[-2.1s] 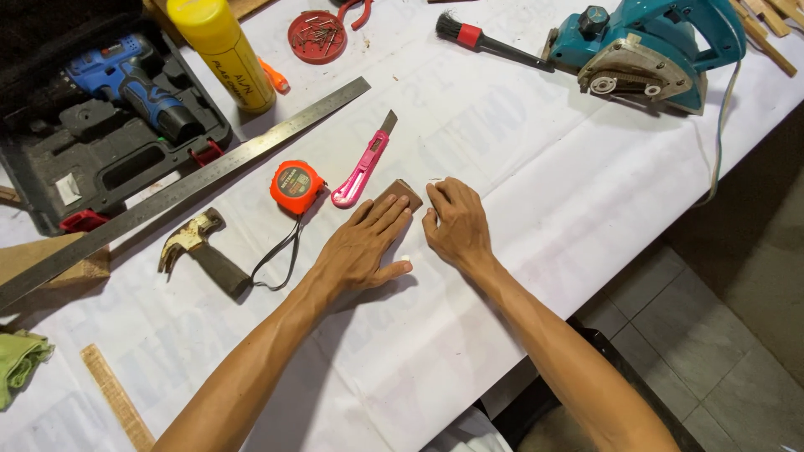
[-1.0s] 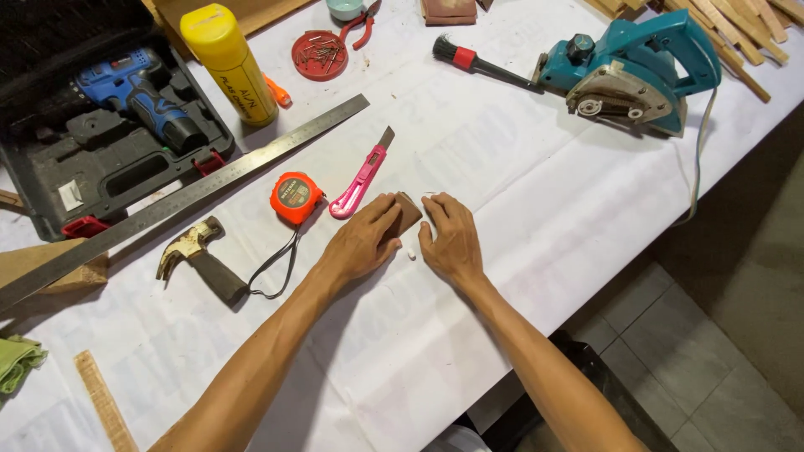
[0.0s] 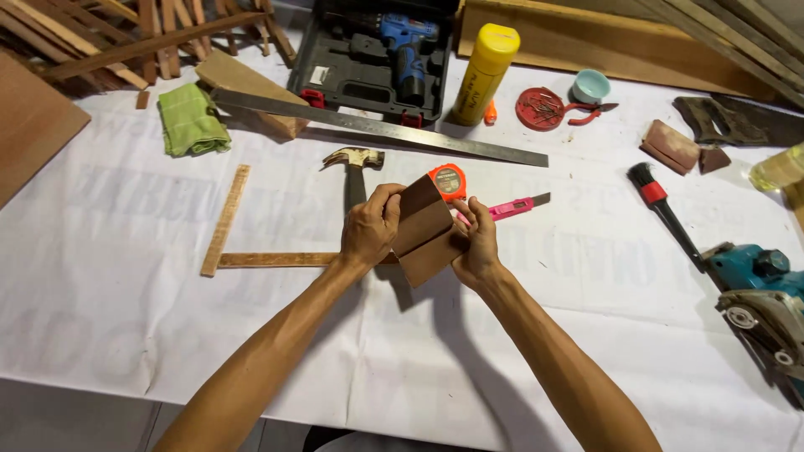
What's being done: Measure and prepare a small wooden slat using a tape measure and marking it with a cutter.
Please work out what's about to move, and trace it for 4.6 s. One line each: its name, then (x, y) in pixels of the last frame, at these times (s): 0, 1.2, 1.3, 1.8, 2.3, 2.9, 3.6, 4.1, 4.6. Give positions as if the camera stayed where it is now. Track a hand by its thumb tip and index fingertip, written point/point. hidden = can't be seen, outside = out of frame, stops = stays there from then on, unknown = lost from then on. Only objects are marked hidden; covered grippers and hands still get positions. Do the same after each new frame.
folded brown sandpaper: (423, 231) (306, 215) (307, 218) (287, 221) (317, 247) (404, 254) (422, 244) (388, 250) (419, 247)
long wooden slat: (329, 260) (329, 260) (329, 260) (329, 260) (348, 262) (424, 260) (447, 252) (452, 255) (422, 258)
left hand: (397, 195)/(399, 189) (294, 220)/(300, 194) (301, 222)/(301, 198) (282, 227)/(289, 224) (313, 239)/(310, 227) (419, 265)/(411, 234) (435, 254)/(427, 229) (403, 256)/(394, 235) (431, 251)/(421, 229)
right hand: (474, 201)/(451, 200) (318, 216)/(335, 195) (313, 221)/(329, 193) (300, 225)/(302, 200) (337, 271)/(338, 245) (434, 269)/(434, 255) (459, 261)/(461, 247) (465, 265)/(472, 252) (438, 266)/(446, 254)

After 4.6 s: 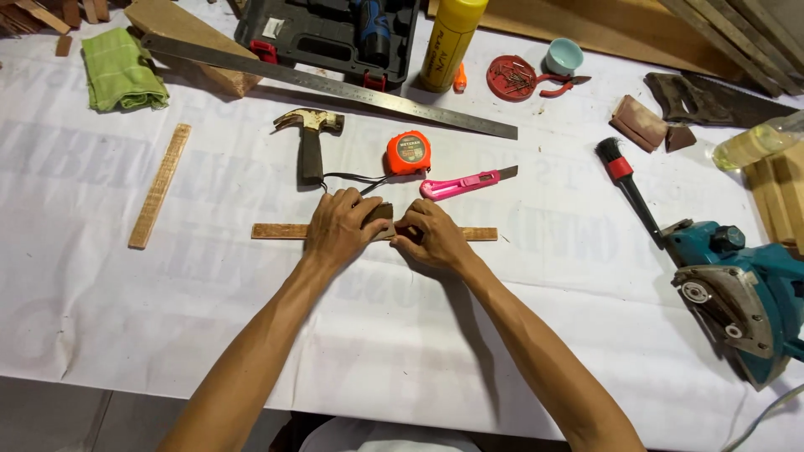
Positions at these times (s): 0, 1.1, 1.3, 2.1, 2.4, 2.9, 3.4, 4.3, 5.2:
folded brown sandpaper: (373, 221) (363, 225) (321, 222) (290, 222) (272, 221) (306, 213) (308, 213) (307, 212) (291, 217)
long wooden slat: (377, 232) (400, 232) (402, 231) (380, 235) (362, 237) (354, 229) (356, 222) (355, 225) (338, 224)
left hand: (386, 226)/(376, 201) (379, 230)/(367, 206) (340, 229)/(328, 206) (304, 230)/(296, 204) (285, 231)/(281, 209) (318, 226)/(312, 204) (316, 226)/(314, 204) (316, 218)/(305, 201) (301, 224)/(293, 206)
right hand: (392, 242)/(402, 230) (413, 239)/(421, 229) (416, 239)/(424, 227) (345, 248)/(349, 237) (332, 240)/(341, 238) (324, 240)/(329, 231) (335, 236)/(337, 226) stops

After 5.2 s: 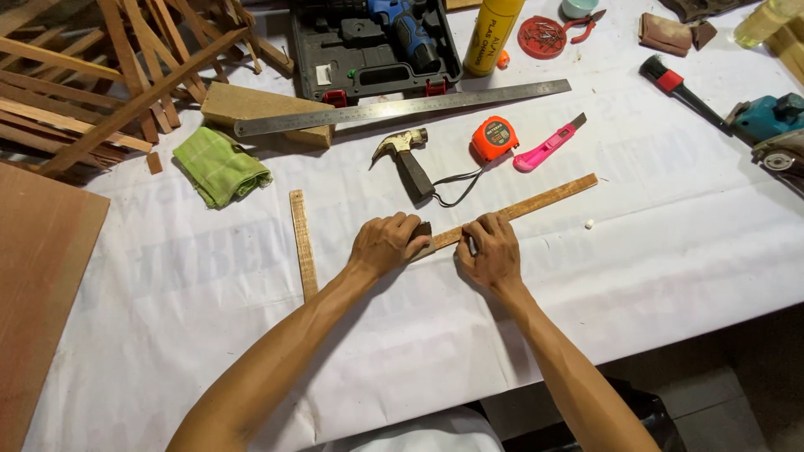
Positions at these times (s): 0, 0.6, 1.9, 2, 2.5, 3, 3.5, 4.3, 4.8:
folded brown sandpaper: (416, 239) (405, 249) (412, 234) (408, 235) (355, 229) (256, 274) (294, 234) (354, 179) (349, 183)
left hand: (429, 240)/(413, 228) (418, 249)/(404, 237) (426, 219)/(415, 212) (417, 216)/(409, 215) (352, 203)/(355, 211) (251, 242)/(263, 239) (286, 234)/(287, 220) (349, 187)/(343, 177) (356, 206)/(340, 174)
right hand: (464, 239)/(466, 232) (465, 240)/(466, 230) (462, 249)/(463, 224) (458, 249)/(459, 226) (382, 258)/(367, 199) (290, 315)/(234, 242) (332, 259)/(273, 209) (377, 213)/(346, 165) (355, 228)/(347, 175)

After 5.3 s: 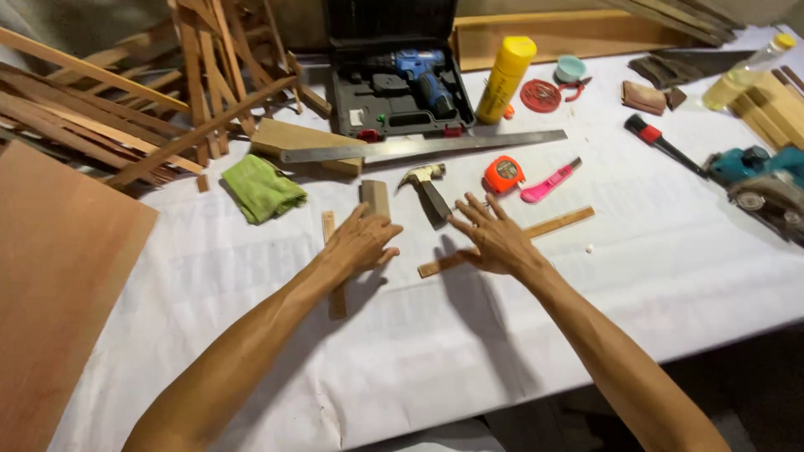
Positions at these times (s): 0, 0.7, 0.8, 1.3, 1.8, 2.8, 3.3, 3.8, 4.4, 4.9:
long wooden slat: (509, 241) (502, 248) (496, 247) (497, 241) (536, 206) (522, 217) (425, 262) (466, 228) (479, 238) (475, 239)
left hand: (395, 257)/(399, 233) (480, 262)/(477, 245) (483, 262)/(481, 250) (495, 249)/(491, 239) (538, 209)/(539, 211) (561, 224)/(536, 233) (470, 277)/(451, 297) (490, 256)/(482, 250) (491, 250)/(494, 240) (513, 259)/(510, 230)
right hand: (460, 257)/(451, 217) (526, 262)/(505, 238) (528, 258)/(507, 236) (531, 242)/(517, 228) (589, 214)/(593, 198) (581, 214)/(588, 199) (485, 260)/(482, 243) (528, 223)/(530, 214) (544, 236)/(533, 227) (565, 223)/(551, 204)

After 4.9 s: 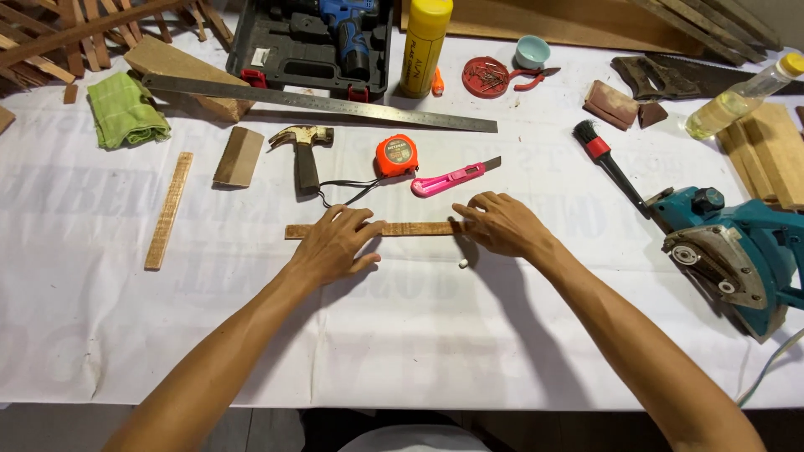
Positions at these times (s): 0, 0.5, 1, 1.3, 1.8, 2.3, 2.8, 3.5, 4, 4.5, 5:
long wooden slat: (402, 229) (380, 245) (380, 245) (380, 245) (380, 245) (436, 221) (425, 191) (442, 190) (430, 187) (435, 203) (438, 202)
pink utility cutter: (454, 178) (474, 162) (480, 159) (470, 149) (336, 199) (225, 204) (207, 193) (192, 193) (203, 186) (194, 151) (227, 175)
left hand: (376, 259)/(380, 224) (458, 171)/(450, 149) (468, 192)/(463, 164) (461, 174)/(456, 153) (336, 216)/(322, 203) (244, 216)/(238, 197) (246, 199)/(246, 178) (254, 212)/(270, 167) (257, 199)/(267, 152) (238, 155)/(248, 116) (270, 181)/(263, 129)
right hand: (467, 231)/(456, 205) (483, 180)/(474, 150) (487, 166)/(476, 154) (481, 148)/(469, 137) (349, 191)/(323, 171) (316, 231)/(308, 204) (285, 196)/(290, 188) (303, 200)/(297, 178) (295, 179)/(296, 168) (300, 164)/(296, 157) (300, 162)/(303, 158)

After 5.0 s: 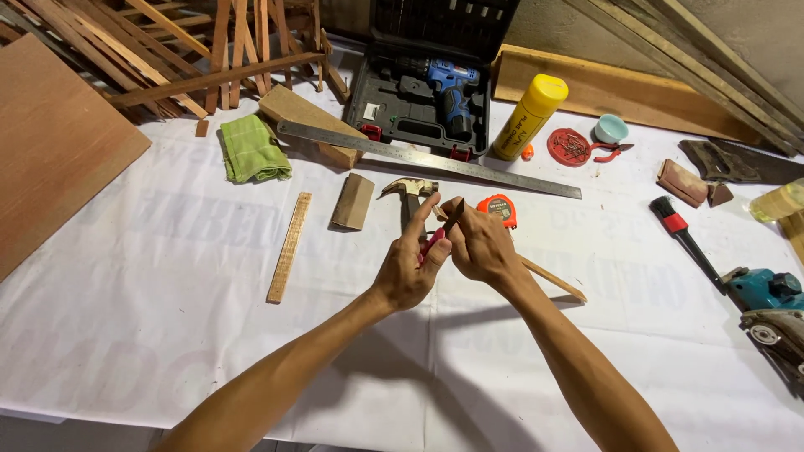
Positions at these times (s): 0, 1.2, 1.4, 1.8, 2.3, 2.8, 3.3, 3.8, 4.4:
long wooden slat: (518, 259) (553, 284) (552, 280) (529, 290) (519, 296) (512, 298) (533, 266) (530, 265) (514, 267)
pink utility cutter: (435, 239) (391, 271) (393, 271) (393, 263) (402, 253) (404, 250) (405, 263) (405, 259) (367, 243)
left hand: (449, 242)/(434, 192) (405, 282)/(423, 234) (407, 283)/(424, 237) (411, 268)/(424, 229) (418, 256)/(419, 214) (419, 247)/(415, 209) (422, 273)/(435, 222) (423, 266)/(442, 231) (389, 246)/(392, 210)
right hand: (452, 222)/(449, 217) (422, 278)/(460, 272) (422, 276)/(458, 274) (432, 254)/(430, 257) (429, 232)/(426, 246) (429, 232)/(422, 242) (451, 246)/(451, 258) (449, 249)/(448, 260) (423, 253)/(420, 249)

